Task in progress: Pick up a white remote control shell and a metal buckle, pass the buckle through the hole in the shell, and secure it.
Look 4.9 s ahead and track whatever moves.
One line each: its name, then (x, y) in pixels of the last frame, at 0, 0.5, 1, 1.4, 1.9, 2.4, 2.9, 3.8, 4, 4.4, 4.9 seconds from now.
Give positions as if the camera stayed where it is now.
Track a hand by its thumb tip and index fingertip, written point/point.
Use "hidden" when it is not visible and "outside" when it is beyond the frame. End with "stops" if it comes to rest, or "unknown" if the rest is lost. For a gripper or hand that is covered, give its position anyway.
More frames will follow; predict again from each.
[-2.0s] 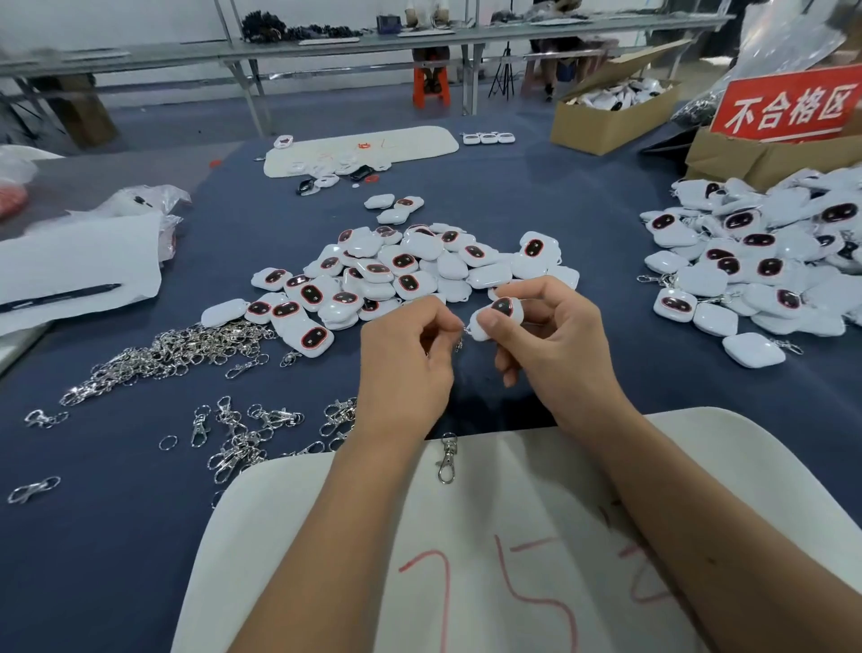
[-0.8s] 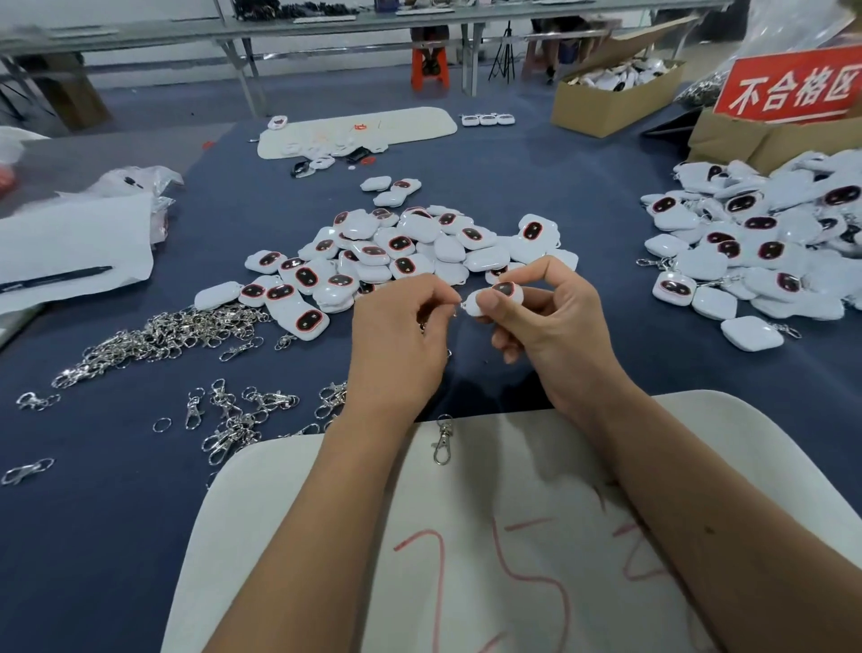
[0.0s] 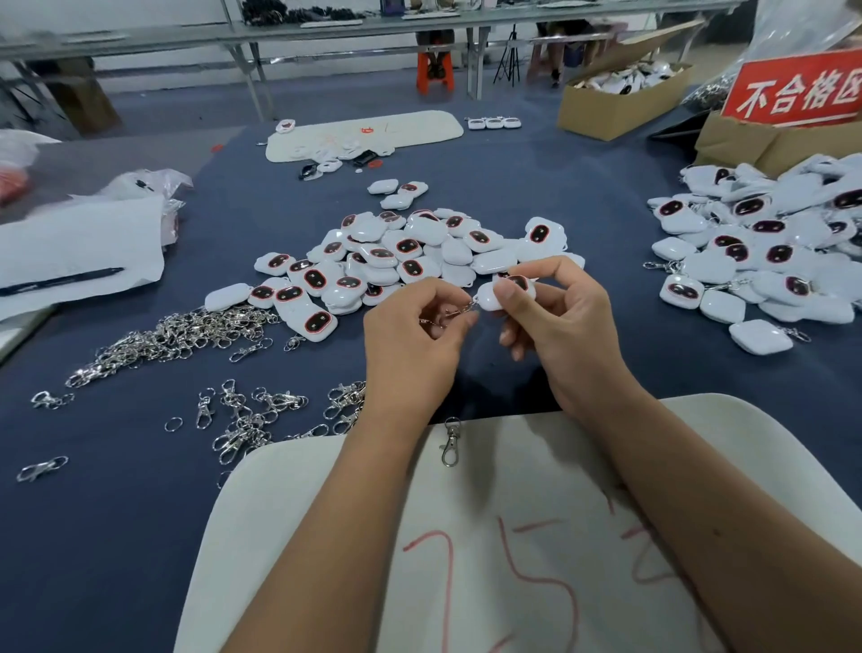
white remote control shell: (504, 292) (492, 297) (496, 301) (500, 304) (499, 294) (502, 306) (543, 282) hidden hidden hidden hidden
silver metal buckle: (447, 315) (435, 310) (442, 310) (460, 322) (448, 305) (471, 325) (501, 292) hidden hidden hidden hidden
white remote control shell: hidden hidden hidden hidden hidden hidden hidden (428, 288) (428, 288) (435, 289) (471, 314)
silver metal buckle: hidden hidden hidden hidden hidden hidden hidden (439, 334) (454, 343) (478, 338) (509, 332)
left hand: (468, 313)/(469, 308) (449, 302)/(450, 300) (451, 314)/(457, 313) (455, 326)/(466, 328) (463, 311)/(459, 301) (457, 325)/(474, 324) (488, 301)/(495, 296) (427, 334)/(438, 322) (447, 333)/(455, 327) (452, 318)/(441, 287) (451, 330)/(461, 301)
right hand: (498, 283)/(511, 281) (497, 282)/(503, 294) (498, 285)/(508, 292) (490, 287)/(512, 291) (508, 273)/(514, 288) (496, 283)/(511, 290) (560, 251)/(555, 278) (456, 345)/(443, 310) (460, 345)/(447, 319) (493, 310)/(498, 318) (504, 302)/(519, 319)

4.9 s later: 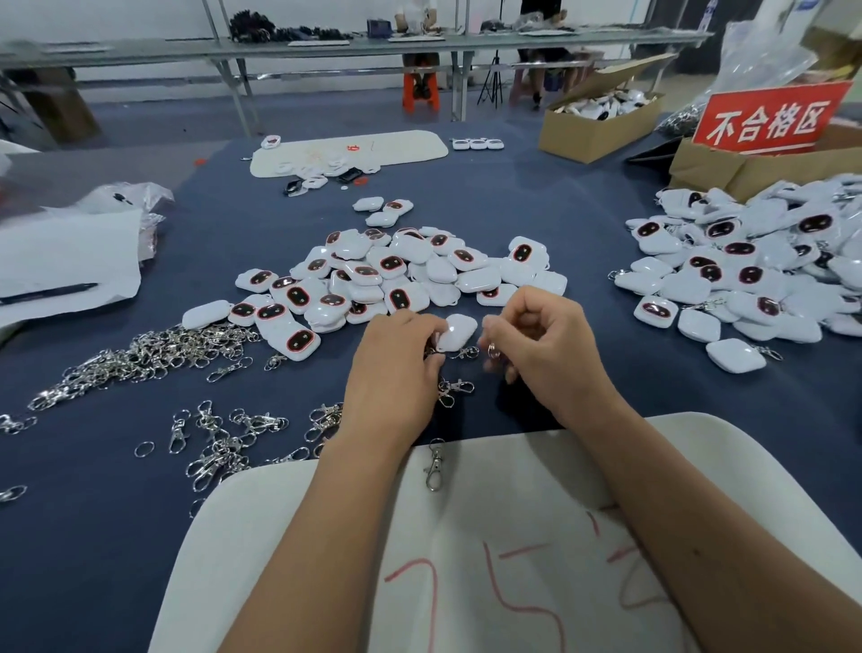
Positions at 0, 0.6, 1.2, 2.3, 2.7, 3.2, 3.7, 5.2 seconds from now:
white remote control shell: (455, 333) (459, 336) (519, 300) (523, 327) (515, 335) (522, 327) (520, 331) (512, 330)
silver metal buckle: (493, 351) (478, 347) (483, 364) (464, 328) (467, 332) (467, 330) (470, 333) (465, 324)
left hand: (436, 348)/(446, 320) (447, 355)/(472, 326) (466, 332)/(461, 288) (447, 327)/(455, 331) (471, 334)/(469, 335) (461, 339)/(466, 342) (462, 337)/(472, 343) (456, 330)/(465, 333)
right hand: (489, 321)/(503, 338) (482, 311)/(490, 336) (506, 304)/(531, 312) (479, 327)/(477, 327) (482, 333)/(467, 326) (476, 329)/(482, 308) (473, 336)/(481, 324) (471, 327)/(472, 333)

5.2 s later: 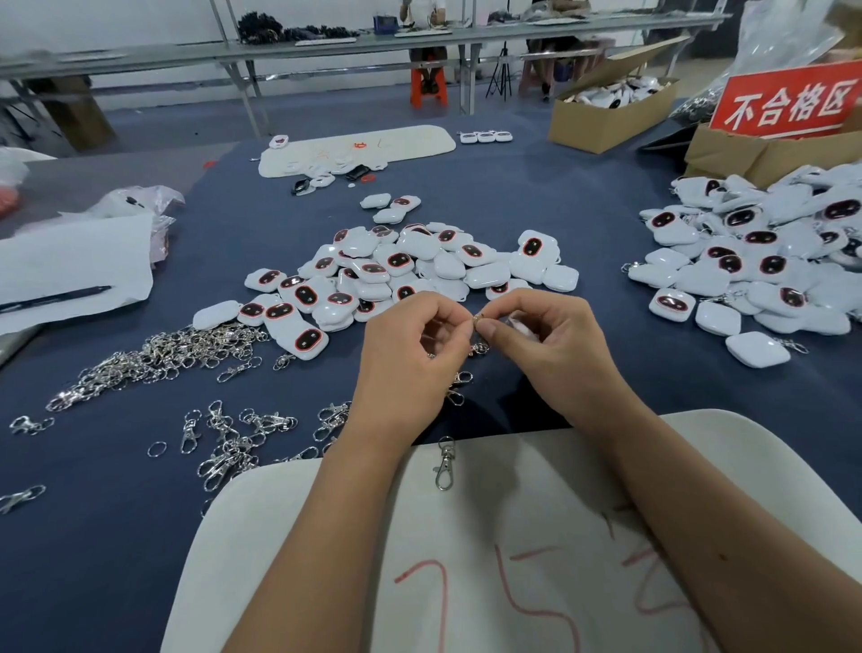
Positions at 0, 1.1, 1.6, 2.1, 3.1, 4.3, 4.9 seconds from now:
white remote control shell: (521, 326) (529, 326) (535, 328) (518, 299) (518, 310) stops
silver metal buckle: (473, 320) (474, 315) (475, 323) (482, 335) (488, 351) (484, 341) (478, 334)
left hand: (464, 327)/(473, 329) (458, 314)/(469, 324) (457, 315)/(465, 326) (464, 323)/(472, 336) (468, 338)/(476, 351) (470, 326)/(476, 335) (461, 324)/(476, 322)
right hand: (480, 323)/(480, 329) (491, 306)/(487, 313) (522, 279)/(498, 283) (516, 292)/(512, 282) (519, 300)/(503, 296) (516, 297)/(503, 299) (507, 298)/(504, 304)

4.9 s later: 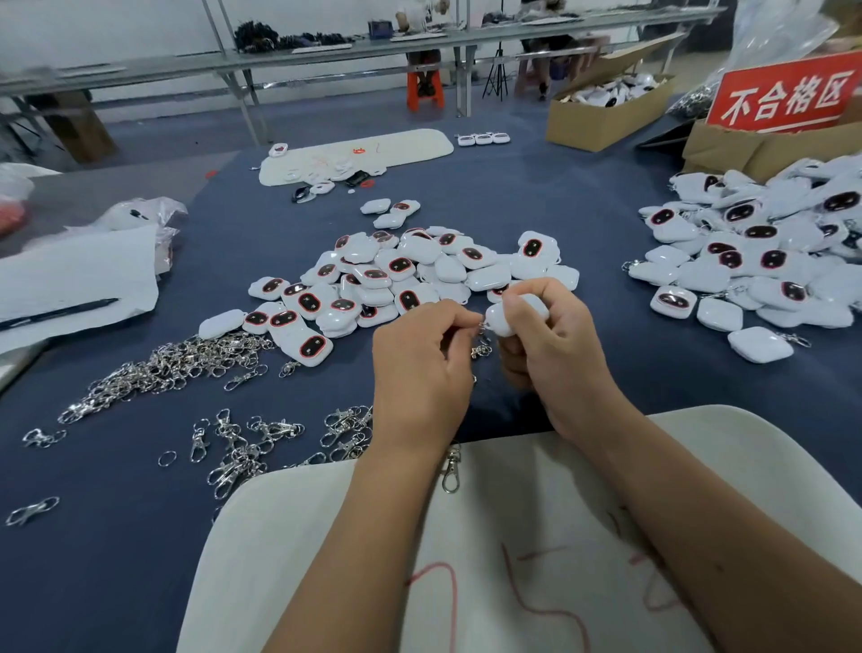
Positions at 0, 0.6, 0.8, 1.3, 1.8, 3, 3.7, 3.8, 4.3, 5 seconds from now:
white remote control shell: (516, 314) (513, 307) (511, 308) (501, 313) (505, 302) (499, 299) (493, 306) (492, 308) (500, 307) (513, 300)
silver metal buckle: (481, 337) (478, 332) (479, 342) (468, 336) (475, 328) (465, 324) (455, 308) (454, 309) (439, 332) (474, 316)
left hand: (464, 327)/(479, 325) (471, 328)/(479, 323) (474, 326)/(466, 318) (453, 330)/(471, 330) (476, 325)/(471, 317) (461, 326)/(465, 313) (455, 314)/(447, 306) (453, 313)/(446, 307) (461, 328)/(464, 326) (459, 317)/(463, 326)
right hand: (508, 301)/(506, 306) (502, 287)/(506, 302) (504, 291)/(504, 302) (475, 320)/(495, 310) (498, 301)/(495, 296) (496, 300)/(484, 288) (494, 302)/(483, 302) (492, 303)/(483, 309) (495, 294)/(498, 308) (511, 286)/(509, 298)

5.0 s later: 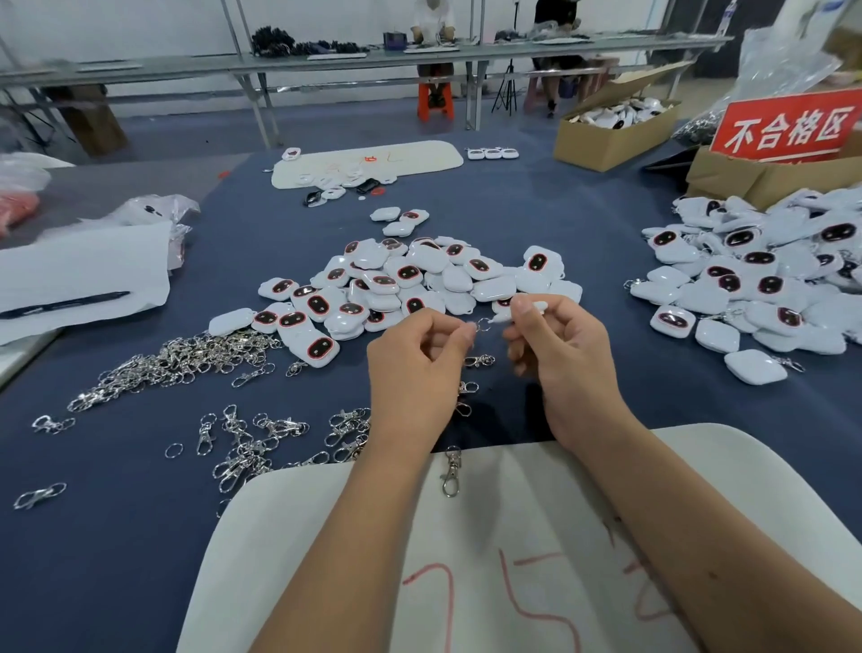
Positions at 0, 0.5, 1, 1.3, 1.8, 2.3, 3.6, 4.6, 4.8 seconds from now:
white remote control shell: (519, 312) (613, 300) hidden hidden hidden hidden hidden hidden hidden
white remote control shell: (511, 310) (511, 310) (511, 310) (511, 310) (519, 319) hidden hidden hidden (520, 341)
silver metal buckle: hidden hidden hidden hidden (458, 325) (497, 314) (483, 346) (464, 330) (470, 331)
left hand: (465, 327)/(469, 335) (548, 326)/(554, 297) (476, 358)/(469, 347) (445, 366)/(450, 360) (446, 335)/(446, 322) (478, 338)/(472, 322) (471, 346)/(470, 349) (464, 336)/(451, 328) (468, 341)/(455, 334)
right hand: (517, 299)/(514, 310) (586, 288)/(612, 288) (498, 343)/(498, 290) (493, 340)/(513, 304) (503, 316)/(496, 305) (515, 310)/(516, 325) (505, 313)/(497, 324) (502, 331)/(502, 353) (481, 336)/(472, 332)

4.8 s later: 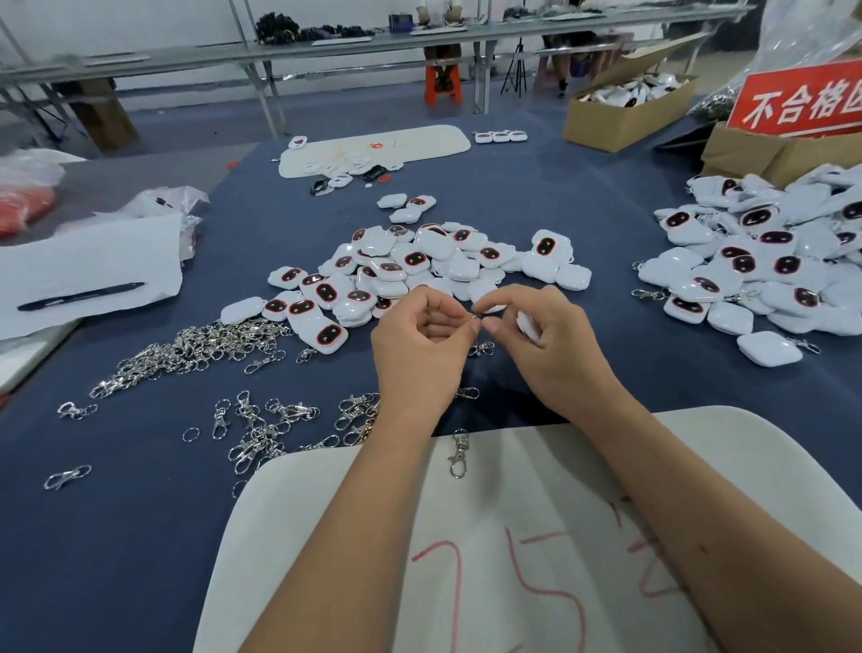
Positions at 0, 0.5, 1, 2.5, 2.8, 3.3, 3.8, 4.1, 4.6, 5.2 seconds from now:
white remote control shell: (527, 324) (535, 317) (531, 322) (548, 316) (542, 320) (552, 306) (541, 301) (545, 305) (540, 311) (538, 313)
silver metal buckle: (477, 315) (491, 317) (488, 326) (492, 332) (491, 333) (495, 338) (501, 346) (506, 350) (517, 349) (509, 347)
left hand: (474, 326)/(462, 318) (485, 321)/(484, 317) (479, 320)/(484, 321) (479, 303)/(491, 309) (468, 311)/(480, 318) (475, 323)/(486, 333) (484, 329)/(496, 337) (487, 332)/(500, 343) (490, 334)/(504, 344) (478, 344)/(497, 346)
right hand: (487, 321)/(479, 316) (503, 310)/(497, 321) (499, 315)/(491, 320) (509, 305)/(503, 310) (501, 309)/(499, 315) (543, 287)/(543, 270) (537, 291)/(529, 277) (539, 284)/(555, 298) (532, 296)/(541, 300) (532, 296)/(547, 304)

